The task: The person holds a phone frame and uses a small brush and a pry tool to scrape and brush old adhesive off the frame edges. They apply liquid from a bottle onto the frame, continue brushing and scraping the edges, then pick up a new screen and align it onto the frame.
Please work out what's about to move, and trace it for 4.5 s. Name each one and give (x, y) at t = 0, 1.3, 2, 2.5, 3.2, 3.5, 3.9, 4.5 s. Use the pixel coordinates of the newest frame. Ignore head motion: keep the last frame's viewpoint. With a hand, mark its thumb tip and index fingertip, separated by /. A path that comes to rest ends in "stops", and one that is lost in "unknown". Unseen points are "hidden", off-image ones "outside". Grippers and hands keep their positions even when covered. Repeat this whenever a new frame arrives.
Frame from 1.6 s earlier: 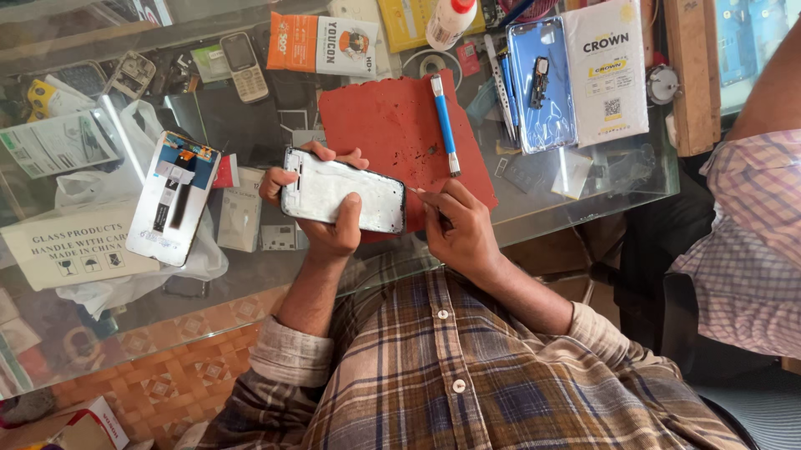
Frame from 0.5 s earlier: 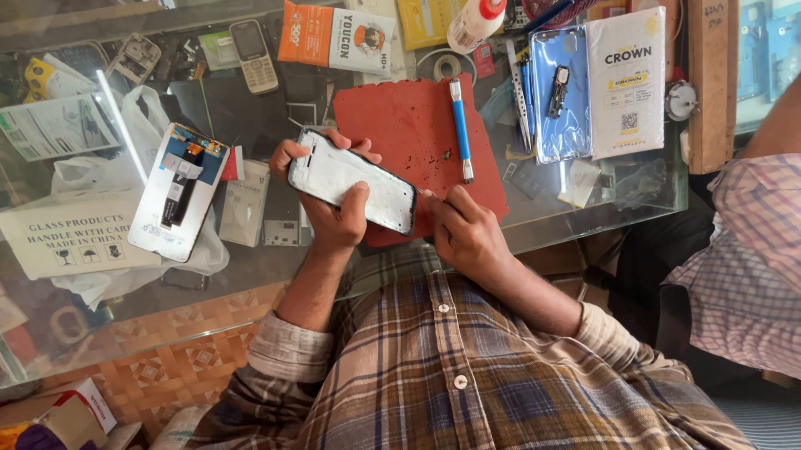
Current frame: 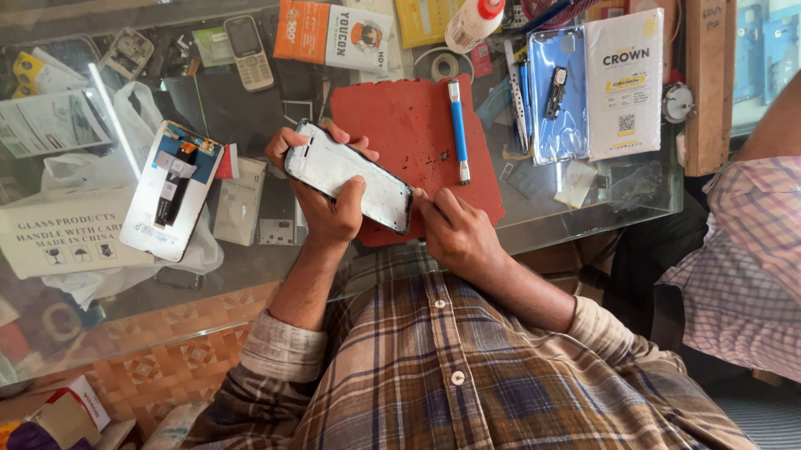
phone frame with white inner plate: (349, 179) (350, 169) (378, 166) (379, 185) (373, 180) (369, 172) (376, 164) (377, 148)
small blue-handled brush: (458, 130) (458, 130) (473, 133) (441, 177) (435, 172) (432, 180) (448, 205) (435, 181)
curved metal tweezers: (418, 194) (498, 139) (507, 150) (513, 158) stops
left hand: (351, 177)/(310, 139) (354, 165)/(296, 112) (381, 164)/(330, 122) (389, 171)/(358, 175) (383, 169)/(346, 168) (380, 164)/(336, 153) (376, 156)/(344, 100) (379, 133)/(352, 71)
right hand: (437, 219)/(422, 191) (496, 154)/(495, 148) (475, 143)/(489, 130) (448, 190)/(439, 158) (439, 191)/(432, 155) (440, 201)/(434, 163) (459, 226)/(444, 192) (437, 187)/(419, 150)

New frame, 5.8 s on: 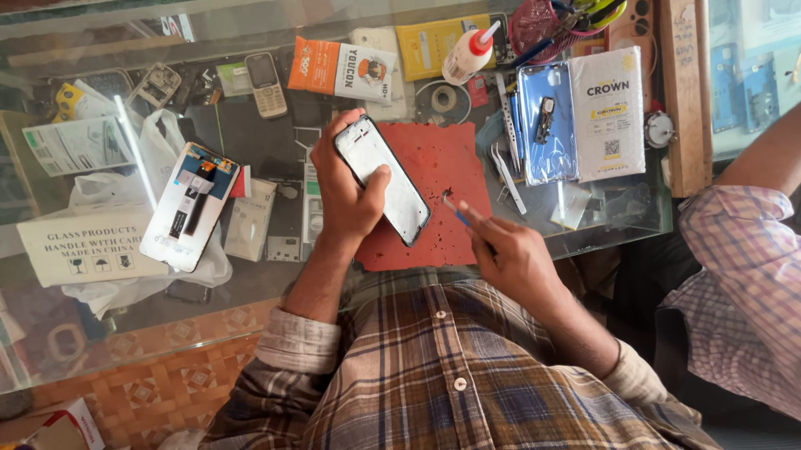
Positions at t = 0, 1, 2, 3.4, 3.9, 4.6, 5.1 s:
phone frame with white inner plate: (382, 179) (384, 206) (405, 218) stops
small blue-handled brush: (467, 221) (446, 250) (413, 183) (455, 285) (413, 180) (441, 169) (435, 178)
left hand: (381, 169)/(355, 115) (388, 203)/(354, 159) (401, 194)/(386, 146) (397, 193)/(390, 152) (400, 189)/(388, 144) (403, 192)/(392, 146) (403, 195)/(394, 153)
right hand: (473, 237)/(460, 201) (456, 261)/(437, 233) (426, 204)/(407, 171) (471, 299)/(454, 270) (421, 201)/(405, 166) (446, 185)/(434, 151) (443, 199)/(431, 169)

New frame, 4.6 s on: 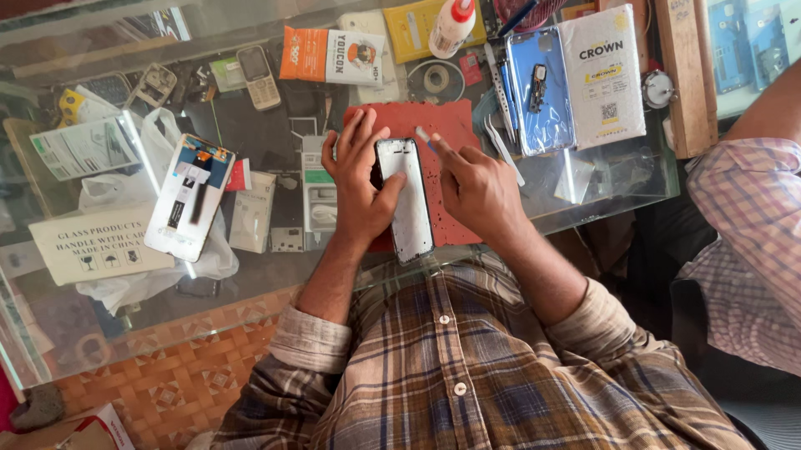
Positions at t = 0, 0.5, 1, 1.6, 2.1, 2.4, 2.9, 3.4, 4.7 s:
small blue-handled brush: (437, 148) (431, 157) (428, 159) (401, 159) (433, 174) (432, 170) (443, 174) (429, 159) (418, 149)
right hand: (443, 163)/(428, 129) (441, 178)/(427, 148) (431, 173)/(417, 137) (420, 178)/(396, 145) (441, 184)/(425, 153) (442, 189)/(427, 155) (458, 192)/(439, 153) (429, 166)/(414, 128) (420, 161)/(406, 129)

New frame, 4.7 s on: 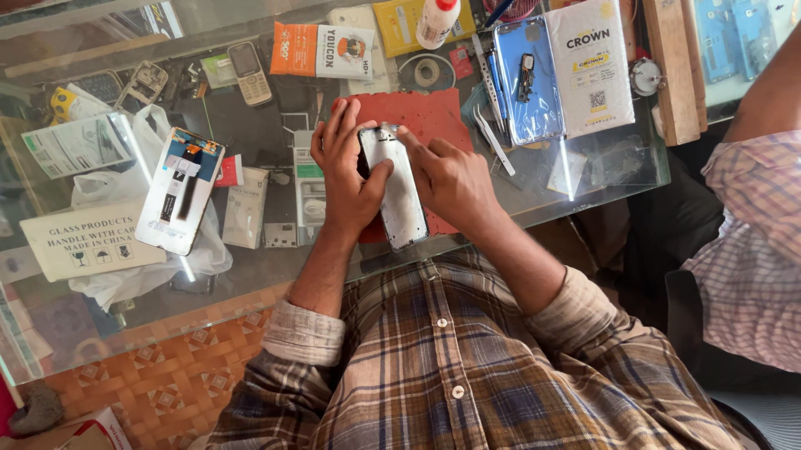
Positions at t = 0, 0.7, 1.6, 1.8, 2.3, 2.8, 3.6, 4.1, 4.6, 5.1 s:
phone frame with white inner plate: (393, 185) (394, 187) (392, 190) (391, 191) (373, 180) (376, 186) (388, 208) (382, 204) (366, 188) (379, 201)
small blue-handled brush: (408, 141) (428, 169) (448, 269) (449, 250) (457, 212) (446, 202) (444, 213) (442, 217) (438, 203) (444, 221)
left hand: (390, 160)/(377, 121) (391, 163)/(376, 122) (385, 164)/(370, 126) (383, 168)/(367, 129) (363, 171)/(329, 149) (371, 181)/(330, 159) (388, 201)/(351, 185) (381, 197)/(340, 176) (355, 180)/(313, 149) (378, 198)/(334, 176)
right hand: (411, 153)/(396, 121) (432, 179)/(412, 150) (460, 264)/(453, 257) (462, 268)/(445, 242) (465, 227)/(448, 195) (461, 218)/(445, 189) (453, 234)/(439, 202) (451, 235)/(440, 201) (451, 226)/(432, 189) (459, 240)/(441, 208)

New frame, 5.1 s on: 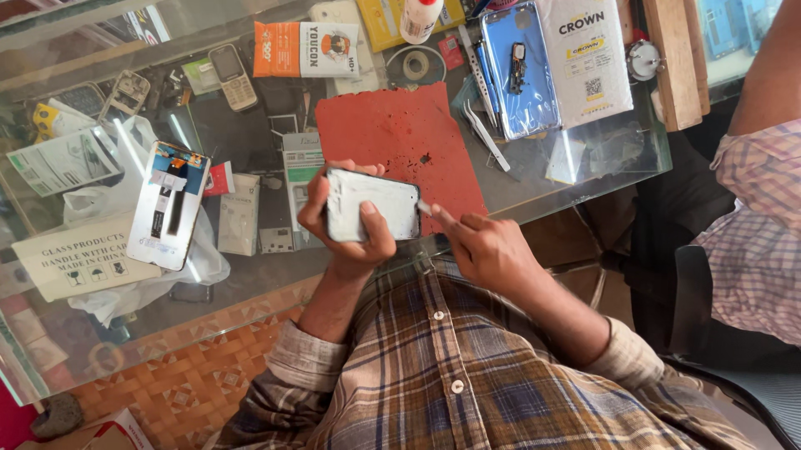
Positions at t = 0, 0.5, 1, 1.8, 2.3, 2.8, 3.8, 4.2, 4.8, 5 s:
phone frame with white inner plate: (372, 205) (370, 214) (362, 209) (363, 176) (386, 186) (387, 185) (387, 185) (385, 184) (375, 173) (361, 162)
small blue-handled brush: (441, 219) (453, 218) (425, 214) (478, 112) (395, 119) (395, 139) (393, 139) (409, 136) (437, 223) (458, 207)
left hand: (370, 201)/(323, 183) (369, 209)/(328, 209) (361, 201)/(318, 201) (239, 261)/(284, 192) (380, 158)/(370, 135) (379, 154)/(364, 137) (377, 154)/(369, 138) (378, 155)/(367, 144) (363, 146)/(350, 132) (345, 149)/(323, 124)
right hand: (457, 237)/(436, 206) (461, 233)/(445, 199) (441, 242)/(424, 206) (441, 141)/(455, 120) (400, 132)/(400, 112) (403, 152)/(398, 133) (404, 149)/(402, 138) (421, 152)/(415, 142) (449, 237)/(446, 226) (459, 227)/(461, 211)

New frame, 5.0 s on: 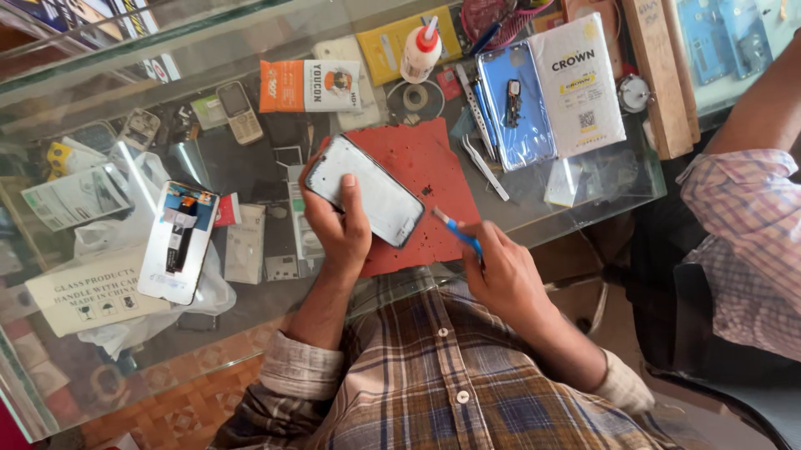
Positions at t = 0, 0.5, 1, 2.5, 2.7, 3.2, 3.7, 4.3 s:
phone frame with white inner plate: (364, 193) (367, 195) (369, 207) (382, 203) stops
small blue-handled brush: (459, 234) (423, 259) (444, 161) (374, 161) (367, 163) (380, 154) (379, 154) (402, 153)
left hand: (348, 181)/(327, 157) (354, 190)/(323, 169) (357, 180)/(347, 164) (373, 171)/(357, 160) (372, 173)/(360, 159) stops
right hand: (461, 254)/(462, 237) (443, 268)/(443, 258) (454, 207)/(454, 167) (389, 173)/(375, 155) (388, 176)/(372, 158) (393, 169)/(383, 151) (393, 168)/(382, 152) (414, 164)/(405, 147)

